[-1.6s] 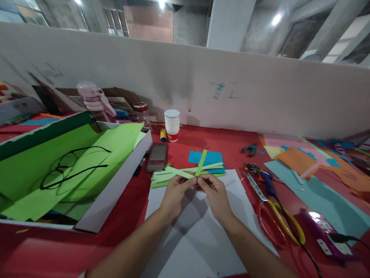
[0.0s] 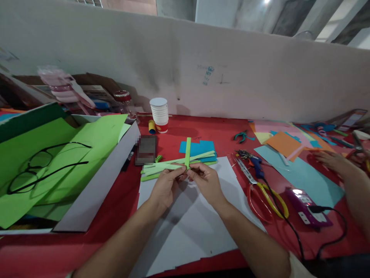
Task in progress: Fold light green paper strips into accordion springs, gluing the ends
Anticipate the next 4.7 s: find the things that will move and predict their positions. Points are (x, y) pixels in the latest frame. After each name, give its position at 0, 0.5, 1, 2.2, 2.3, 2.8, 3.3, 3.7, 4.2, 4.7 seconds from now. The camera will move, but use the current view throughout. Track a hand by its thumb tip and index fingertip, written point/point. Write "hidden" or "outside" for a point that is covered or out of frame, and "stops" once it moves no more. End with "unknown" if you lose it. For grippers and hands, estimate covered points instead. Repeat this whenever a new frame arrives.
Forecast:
right hand: (188, 171)/(187, 168) (190, 168)/(188, 166) (190, 167)/(188, 167) (188, 169)/(187, 166) (188, 169)/(187, 166) (191, 167)/(189, 166) (191, 169)/(189, 167) (188, 173)/(185, 169) (189, 167)/(187, 165) (194, 162)/(191, 171)

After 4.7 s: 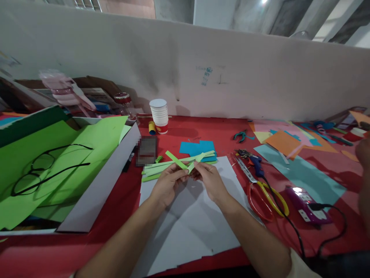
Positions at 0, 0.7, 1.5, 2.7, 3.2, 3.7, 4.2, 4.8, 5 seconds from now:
right hand: (194, 161)/(191, 171) (189, 168)/(186, 169) (190, 167)/(186, 171) (189, 172)/(185, 169) (188, 170)/(187, 165) (189, 172)/(184, 167) (189, 168)/(188, 170) (190, 166)/(187, 169) (189, 168)/(185, 168)

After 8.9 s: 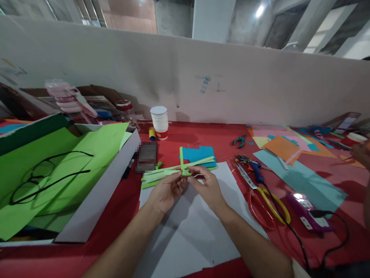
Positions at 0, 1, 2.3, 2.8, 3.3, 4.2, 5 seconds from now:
light green paper strip accordion spring: (184, 171) (186, 170) (191, 170) (190, 174) (189, 173) (187, 172) (185, 172)
left hand: (182, 172)/(180, 170) (187, 173)/(185, 174) (188, 175)/(187, 174) (190, 176)/(186, 172) (188, 174)/(185, 170) stops
right hand: (189, 178)/(187, 168) (188, 176)/(187, 171) (192, 171)/(190, 171) (190, 175)/(187, 175) (189, 176)/(183, 174) (196, 168)/(192, 176) (187, 178)/(186, 174)

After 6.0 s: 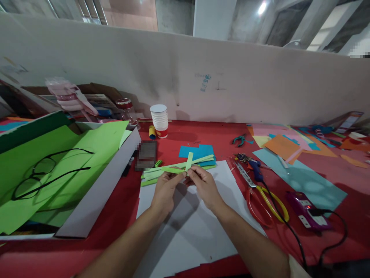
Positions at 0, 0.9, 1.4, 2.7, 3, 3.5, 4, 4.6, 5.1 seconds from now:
left hand: (187, 173)/(184, 172) (188, 175)/(186, 172) (188, 174)/(184, 172) (189, 175)/(188, 171) (187, 178)/(188, 175) (185, 175)/(183, 170) (186, 173)/(182, 172) (192, 179)/(188, 175) (186, 173)/(183, 172)
right hand: (189, 170)/(185, 173) (191, 170)/(189, 170) (189, 172)/(188, 173) (190, 170)/(189, 176) (188, 172)/(187, 179) (186, 177)/(185, 175) (185, 176)/(184, 176) (196, 167)/(197, 172) (188, 172)/(187, 172)

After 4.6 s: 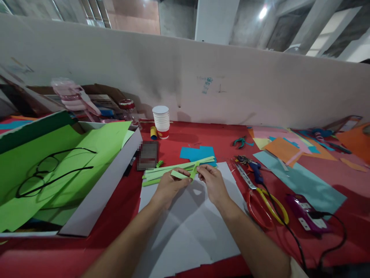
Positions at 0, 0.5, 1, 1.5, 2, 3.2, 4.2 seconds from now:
light green paper strip accordion spring: (191, 176) (186, 171) (187, 169) (187, 169) (188, 170) (187, 170) (189, 173)
left hand: (193, 180)/(189, 175) (187, 173)/(184, 173) (187, 172)/(185, 171) (187, 172)/(186, 174) stops
right hand: (197, 168)/(198, 173) (189, 173)/(188, 173) (188, 173)/(185, 171) (188, 174)/(186, 174) (189, 173)/(186, 172) (188, 172)/(186, 171) (188, 177)/(186, 172)

